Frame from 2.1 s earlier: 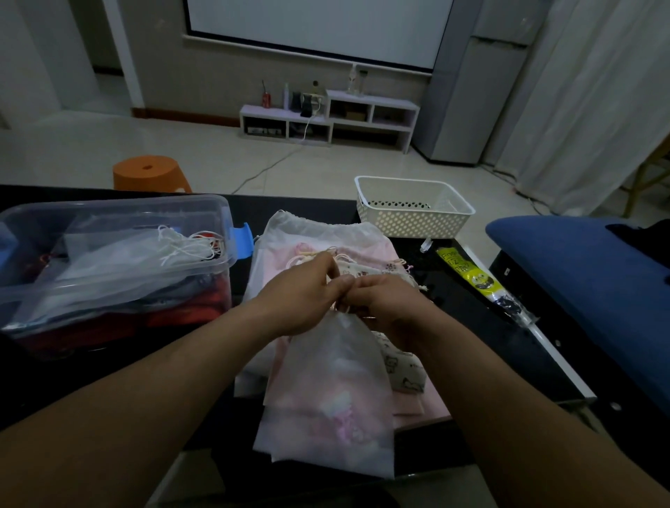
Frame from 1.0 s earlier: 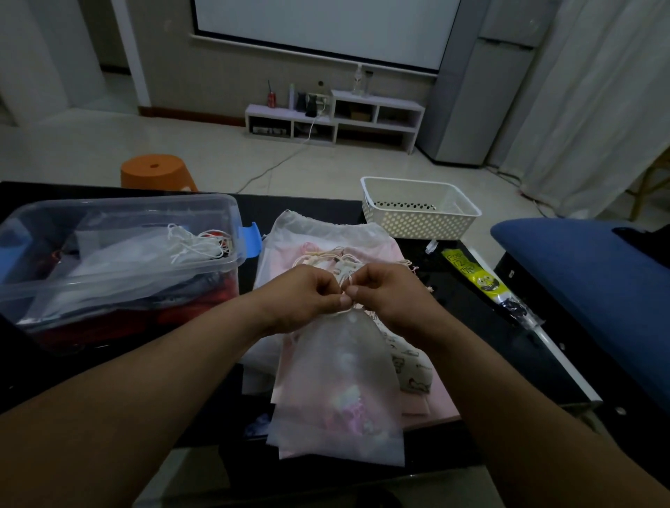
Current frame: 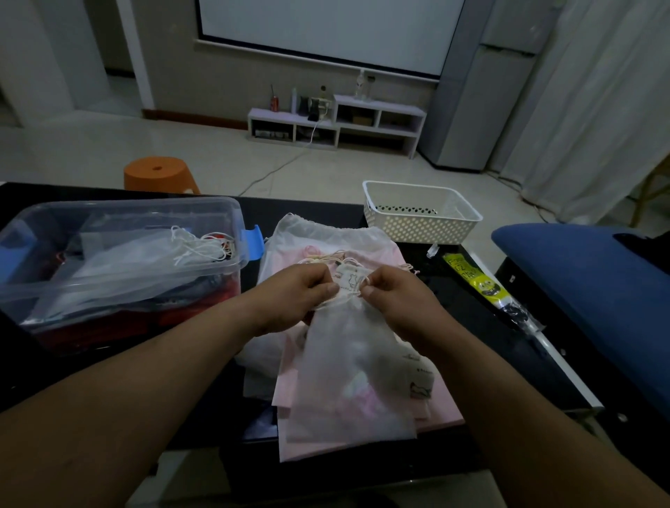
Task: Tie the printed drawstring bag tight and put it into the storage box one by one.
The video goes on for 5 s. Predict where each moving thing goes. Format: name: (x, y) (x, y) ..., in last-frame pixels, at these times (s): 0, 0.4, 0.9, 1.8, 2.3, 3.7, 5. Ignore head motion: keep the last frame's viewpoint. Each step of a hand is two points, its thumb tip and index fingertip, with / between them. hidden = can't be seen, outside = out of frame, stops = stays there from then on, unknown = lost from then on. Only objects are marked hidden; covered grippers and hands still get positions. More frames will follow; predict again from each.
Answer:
translucent white drawstring bag with pink item: (349, 372) (353, 373) (342, 351) (131, 209) (120, 238) (124, 253) (124, 253)
cat-print drawstring bag: (410, 369) (410, 369) (410, 369) (410, 369) (410, 369) (372, 324) (362, 334)
left hand: (337, 284)/(327, 298) (338, 289)/(327, 302) (342, 269)/(337, 293) (57, 178)/(62, 177) (118, 231)/(131, 231) (343, 297)/(329, 292) (331, 290)/(337, 290)
right hand: (363, 285)/(363, 294) (375, 282)/(373, 279) (369, 284)/(372, 283) (220, 201)/(224, 210) (182, 242)/(184, 250) (418, 310)/(417, 313) (395, 301)/(380, 297)

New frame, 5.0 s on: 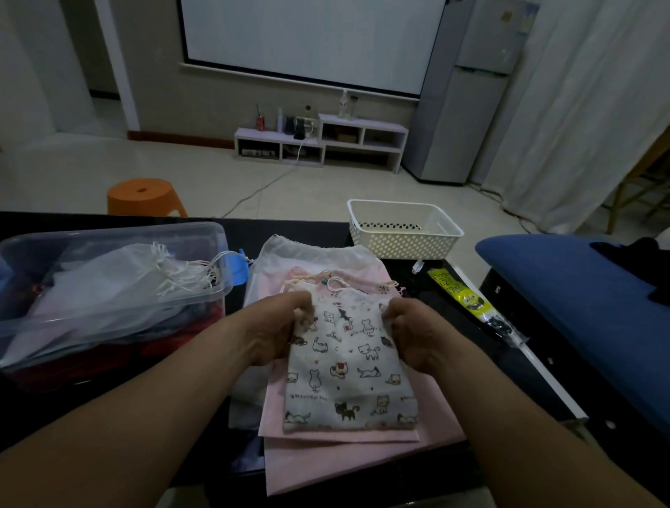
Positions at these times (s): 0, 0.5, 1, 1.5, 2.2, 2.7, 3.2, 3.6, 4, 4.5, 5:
cat-print drawstring bag: (347, 358) (348, 347) (343, 348) (343, 346) (344, 370) (341, 368) (335, 364) (326, 375) (325, 383) (341, 374) (328, 424)
left hand: (316, 312)/(323, 312) (325, 274)/(336, 278) (319, 260)/(332, 262) (291, 255)/(308, 257) (351, 262)/(361, 276) (342, 250)/(357, 263) (308, 247)/(324, 253) (316, 239)/(331, 245) (339, 241)/(355, 248) (356, 298)/(358, 310) (352, 328)/(349, 332)
right hand: (381, 320)/(366, 317) (378, 300)/(365, 281) (387, 263)/(370, 266) (411, 265)/(400, 272) (383, 243)/(367, 256) (353, 292)/(343, 286) (351, 284)/(337, 282) (335, 311)/(327, 314) (323, 319)/(319, 328) (355, 297)/(352, 307) (341, 307)/(339, 318)

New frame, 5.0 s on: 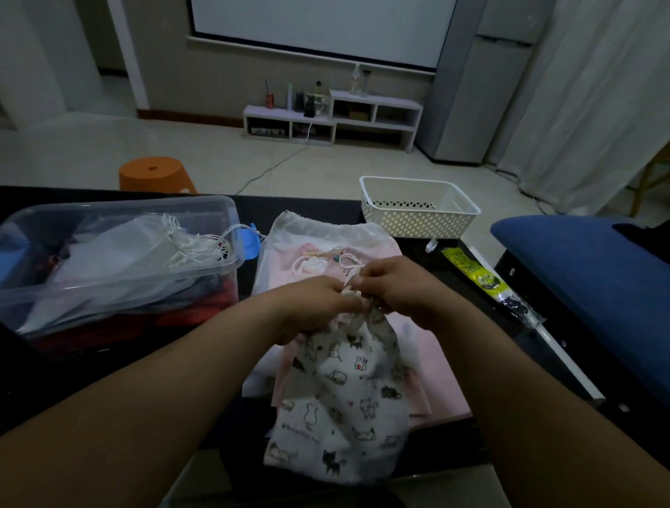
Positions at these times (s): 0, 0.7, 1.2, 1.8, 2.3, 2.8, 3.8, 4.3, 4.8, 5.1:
cat-print drawstring bag: (340, 396) (339, 390) (335, 397) (333, 403) (322, 401) (321, 399) (357, 385) (360, 362) (323, 305) (195, 234)
left hand: (365, 302)/(362, 308) (339, 276)/(342, 285) (348, 286)/(346, 290) (345, 288)/(351, 288) (337, 291)/(343, 298) (342, 293)/(338, 296) (334, 290)/(328, 298) (359, 291)/(359, 310) (283, 304)/(289, 302) (110, 182)/(140, 186)
right hand: (354, 282)/(352, 294) (356, 279)/(356, 282) (353, 282)/(350, 286) (345, 276)/(343, 280) (349, 281)/(346, 282) (349, 282)/(348, 283) (362, 275)/(359, 284) (376, 249)/(369, 260) (366, 212)/(358, 220) (289, 195)/(291, 205)

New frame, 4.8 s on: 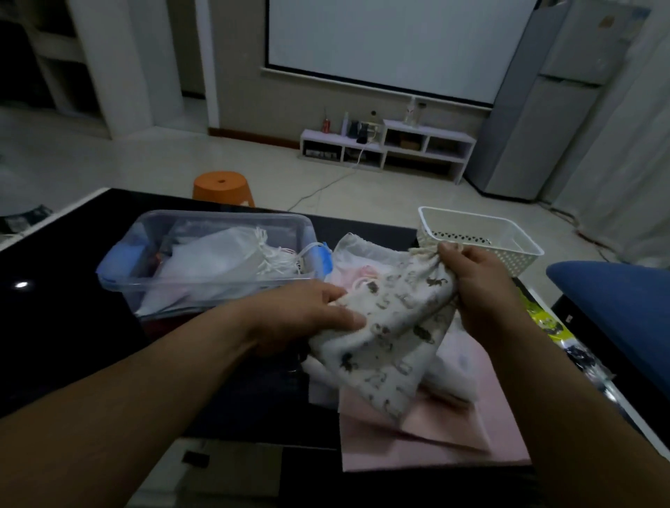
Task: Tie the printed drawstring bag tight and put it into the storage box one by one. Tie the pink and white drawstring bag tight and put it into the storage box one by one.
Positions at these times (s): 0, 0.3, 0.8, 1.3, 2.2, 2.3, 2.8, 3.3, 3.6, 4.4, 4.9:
cat-print drawstring bag: (393, 327) (290, 249) (247, 254) (246, 265) (263, 260) (266, 258) (260, 260) (264, 261) (244, 259) (229, 263) (229, 263)
translucent white drawstring bag with black cable: (455, 367) (455, 367) (455, 367) (455, 367) (455, 367) (455, 367) (455, 367) (455, 367) (455, 367) (455, 367) (441, 345)
left hand: (360, 321)/(362, 319) (232, 200)/(249, 204) (226, 250)/(220, 248) (222, 260)/(220, 267) (242, 237)/(250, 231) (244, 237)/(252, 230) (242, 240)/(249, 232) (240, 237)/(249, 232) (224, 229)/(231, 208) (399, 272)/(401, 279) (412, 326)/(399, 321)
right hand: (439, 244)/(430, 250) (370, 222)/(369, 231) (261, 230)/(262, 213) (262, 278)/(275, 272) (324, 203)/(315, 226) (323, 204)/(310, 235) (321, 237)/(311, 232) (320, 211)/(318, 211) (243, 258)/(234, 263) (451, 278)/(448, 292) (461, 346)/(474, 345)

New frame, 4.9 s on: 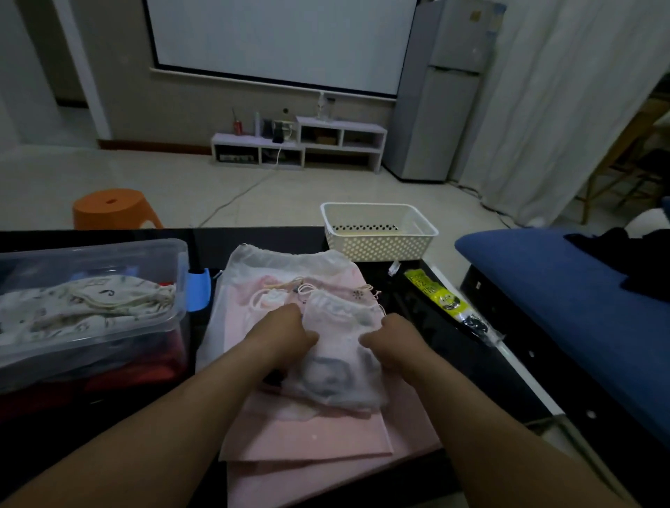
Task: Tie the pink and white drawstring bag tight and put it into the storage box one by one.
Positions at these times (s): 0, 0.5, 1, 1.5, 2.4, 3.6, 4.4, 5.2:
translucent white drawstring bag with black cable: (338, 351) (320, 351) (315, 362) (312, 356) (320, 374) (308, 386) (309, 408) (318, 398)
left hand: (314, 334)/(299, 332) (287, 332)/(298, 328) (274, 276)/(290, 277) (255, 269)/(269, 270) (316, 267)/(335, 279) (276, 256)/(290, 265) (308, 273)/(321, 285) (298, 313)/(300, 329)
right hand: (366, 343)/(376, 341) (353, 287)/(337, 296) (349, 278)/(330, 283) (362, 279)/(351, 280) (323, 241)/(314, 249) (301, 301)/(292, 302) (291, 325)/(285, 323) (308, 313)/(306, 313)

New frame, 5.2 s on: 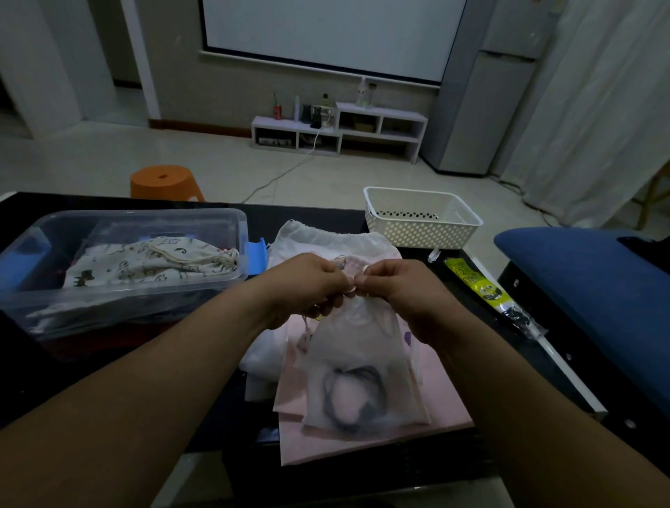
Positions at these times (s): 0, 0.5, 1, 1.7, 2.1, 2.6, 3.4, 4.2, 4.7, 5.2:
translucent white drawstring bag with black cable: (358, 367) (359, 367) (363, 378) (363, 376) (365, 370) (363, 361) (333, 340) (169, 218) (163, 261) (176, 256)
left hand: (348, 284)/(349, 299) (351, 290)/(348, 289) (353, 296)/(349, 305) (350, 291)/(346, 301) (346, 279)/(341, 295) (338, 273)/(336, 298) (324, 288)/(346, 271) (88, 184)/(93, 190) (144, 254)/(140, 244) (166, 248)/(159, 216)
right hand: (357, 285)/(355, 285) (354, 281)/(353, 285) (355, 287)/(352, 289) (355, 282)/(353, 285) (364, 281)/(362, 285) (373, 284)/(373, 292) (351, 275)/(346, 276) (243, 196)/(250, 180) (205, 258)/(202, 250) (201, 231)/(190, 206)

